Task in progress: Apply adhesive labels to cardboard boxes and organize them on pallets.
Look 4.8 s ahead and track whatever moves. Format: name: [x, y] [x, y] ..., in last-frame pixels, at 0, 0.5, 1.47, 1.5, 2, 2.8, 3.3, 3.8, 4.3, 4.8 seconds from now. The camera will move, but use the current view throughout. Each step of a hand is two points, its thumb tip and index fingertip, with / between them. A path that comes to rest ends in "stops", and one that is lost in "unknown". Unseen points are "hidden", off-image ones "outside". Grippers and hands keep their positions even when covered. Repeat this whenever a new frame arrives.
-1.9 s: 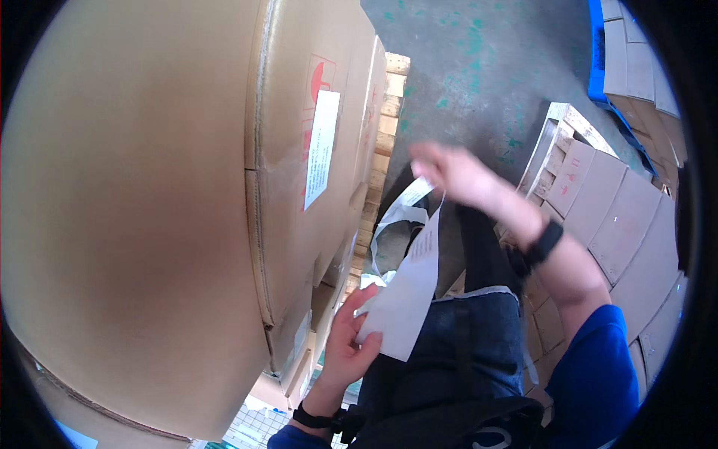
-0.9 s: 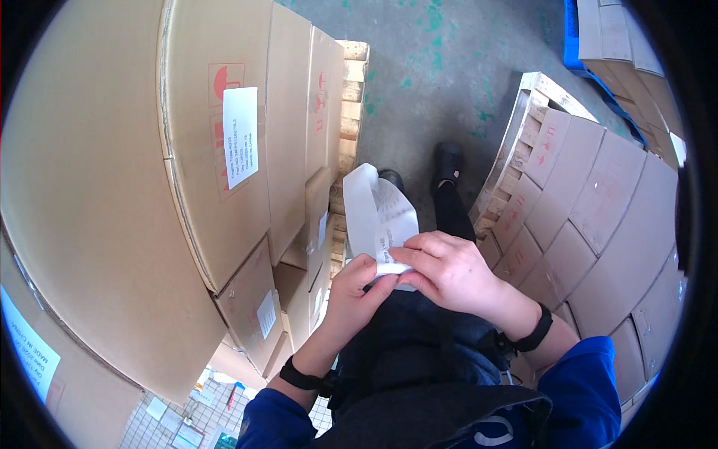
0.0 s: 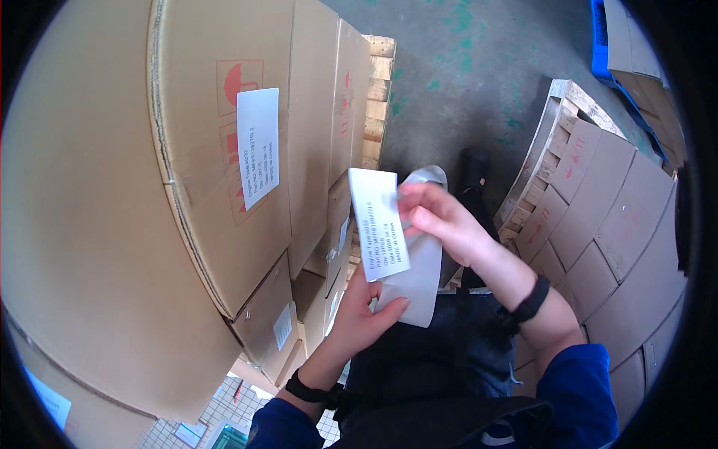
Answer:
long white label backing strip: [417, 269] [377, 225] [381, 220] [380, 221] [416, 309] hidden hidden hidden hidden hidden
white printed label: [379, 223] [367, 116] [350, 112] [350, 112] [350, 112] hidden hidden hidden hidden hidden
left hand: [404, 302]/[383, 250] [367, 283]/[326, 243] [369, 285]/[341, 245] [369, 286]/[342, 246] [398, 388]/[378, 301] unknown
right hand: [412, 218]/[401, 191] [367, 113]/[367, 109] [383, 79]/[378, 74] [387, 86]/[382, 80] [440, 222]/[426, 209] unknown

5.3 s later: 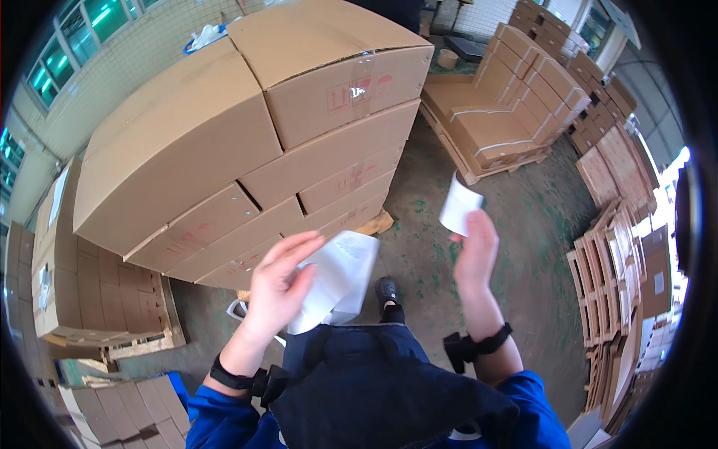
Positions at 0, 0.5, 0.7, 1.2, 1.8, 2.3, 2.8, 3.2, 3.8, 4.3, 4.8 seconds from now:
long white label backing strip: [334, 281] [354, 191] [353, 182] [358, 166] [312, 192] [186, 207] [176, 184] [161, 189] [211, 169] [240, 344] [324, 316]
white printed label: [460, 207] [373, 123] [369, 115] [362, 108] [366, 103] [348, 94] [354, 92] [349, 70] [335, 57] [341, 41] [341, 41]
long brown cardboard box: [334, 70] [334, 70] [334, 70] [334, 70] [334, 70] [334, 70] [320, 50] [317, 51] [299, 48] [323, 37] [323, 37]
left hand: [322, 270]/[316, 233] [358, 143]/[346, 132] [345, 127]/[336, 129] [334, 119]/[328, 125] [248, 169]/[230, 159] [121, 184]/[119, 178] [146, 188]/[140, 184] [140, 200]/[137, 194] [125, 194]/[135, 188] [83, 365]/[83, 310] [317, 328]/[315, 323]
right hand: [465, 221]/[456, 215] [388, 115]/[385, 106] [387, 109]/[386, 107] [379, 103]/[384, 104] [339, 127]/[333, 128] [335, 41]/[331, 36] [348, 32]/[341, 33] [336, 15]/[332, 19] [311, 9]/[311, 9] [287, 279]/[255, 286] [322, 316]/[302, 294]

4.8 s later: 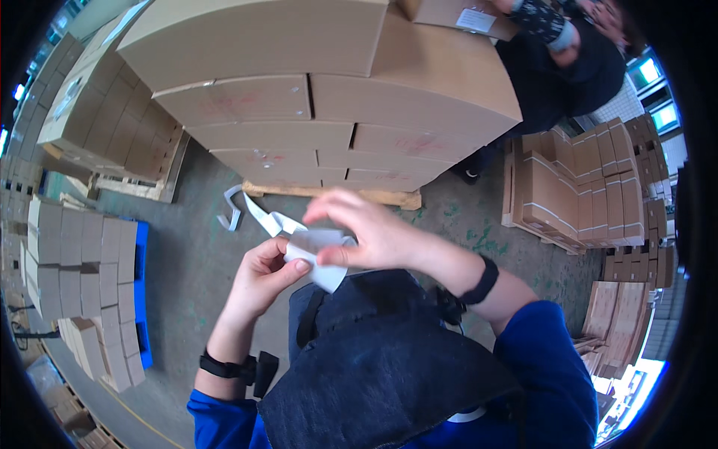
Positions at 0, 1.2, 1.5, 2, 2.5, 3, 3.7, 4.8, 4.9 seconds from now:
long white label backing strip: [320, 256] [415, 140] [396, 161] [387, 172] [363, 173] [324, 263] [383, 281] [393, 192] [393, 190]
white printed label: [320, 247] [394, 21] [368, 21] [362, 20] [364, 6] hidden hidden hidden hidden
white printed label: hidden hidden hidden hidden hidden hidden [407, 277] [424, 167] [422, 165]
left hand: [305, 263]/[306, 257] [401, 131]/[355, 74] [377, 167]/[319, 124] [362, 182]/[312, 140] [328, 172]/[278, 135] [239, 246]/[176, 128] [360, 248]/[370, 225] [403, 170]/[397, 173] [402, 168]/[397, 171]
right hand: [319, 256]/[313, 221] [401, 21]/[395, 23] [372, 17]/[364, 22] [371, 21]/[365, 25] [374, 18]/[355, 25] [365, 213]/[344, 218] [424, 268]/[423, 256] [433, 172]/[434, 166] [433, 169]/[434, 166]

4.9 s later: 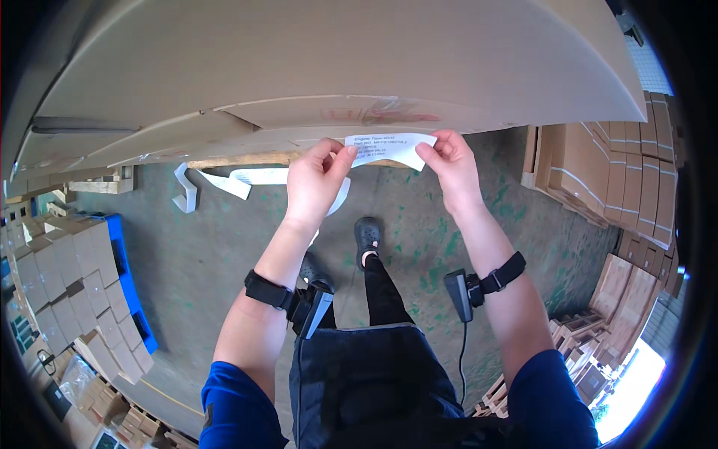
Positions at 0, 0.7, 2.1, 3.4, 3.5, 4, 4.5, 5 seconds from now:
long white label backing strip: [334, 196] [336, 184] [311, 268] [320, 257] [318, 257] [304, 245] [299, 252] [275, 311]
white printed label: [389, 149] [410, 105] stops
white printed label: hidden hidden [300, 291] [360, 168] [359, 163] [360, 148] stops
left hand: [351, 152]/[344, 157] [327, 141]/[321, 140] [316, 297]/[320, 286] [301, 266]/[290, 230] [297, 275]/[287, 240] [290, 277]/[281, 243] [288, 297]/[284, 266] [269, 363]/[240, 328]
right hand: [416, 148]/[420, 139] [416, 132]/[419, 134] [334, 281]/[330, 274] [385, 166]/[386, 167] [384, 161]/[385, 162] [386, 141]/[389, 141] [402, 153]/[405, 150] [284, 297]/[279, 283]

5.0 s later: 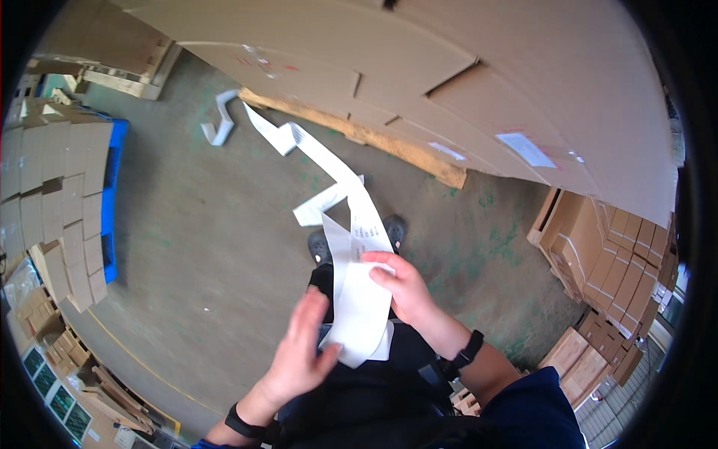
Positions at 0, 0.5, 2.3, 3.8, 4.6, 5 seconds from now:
long white label backing strip: [361, 286] [255, 386] [190, 62] hidden hidden hidden
left hand: [336, 345]/[321, 298] [308, 416]/[299, 406] outside unknown
right hand: [372, 273]/[362, 256] [320, 428]/[303, 410] outside/[290, 11] unknown

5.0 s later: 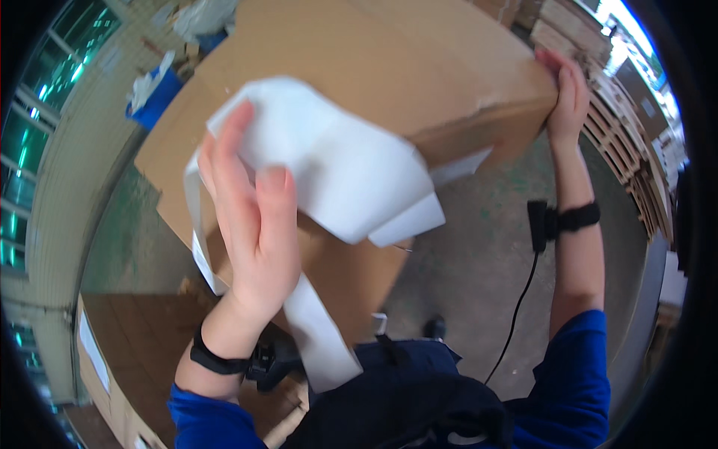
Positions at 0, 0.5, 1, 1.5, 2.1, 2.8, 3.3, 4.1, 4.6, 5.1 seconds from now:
long white label backing strip: [325, 163] [479, 131] [501, 115] [375, 360] [393, 329] [394, 361] [553, 434] outside [449, 387] [437, 357]
taped brown cardboard box: [393, 95] [472, 68] [484, 27] [450, 36] [317, 5] [286, 18] [327, 34] [327, 34] hidden hidden
white printed label: hidden hidden hidden hidden hidden hidden hidden hidden [475, 389] [433, 308]
left hand: [279, 171]/[246, 116] [444, 104]/[403, 69] [487, 110]/[458, 82] [303, 412]/[290, 403] [325, 385]/[312, 362] [375, 432]/[370, 416] outside outside [469, 392]/[468, 384] [438, 365]/[429, 355]
right hand: [563, 69]/[545, 53] [539, 35]/[526, 30] [507, 24]/[500, 7] [495, 16]/[477, 17] outside outside [536, 418]/[515, 431] [464, 448]/outside [478, 389]/[468, 379] [454, 322]/[448, 319]

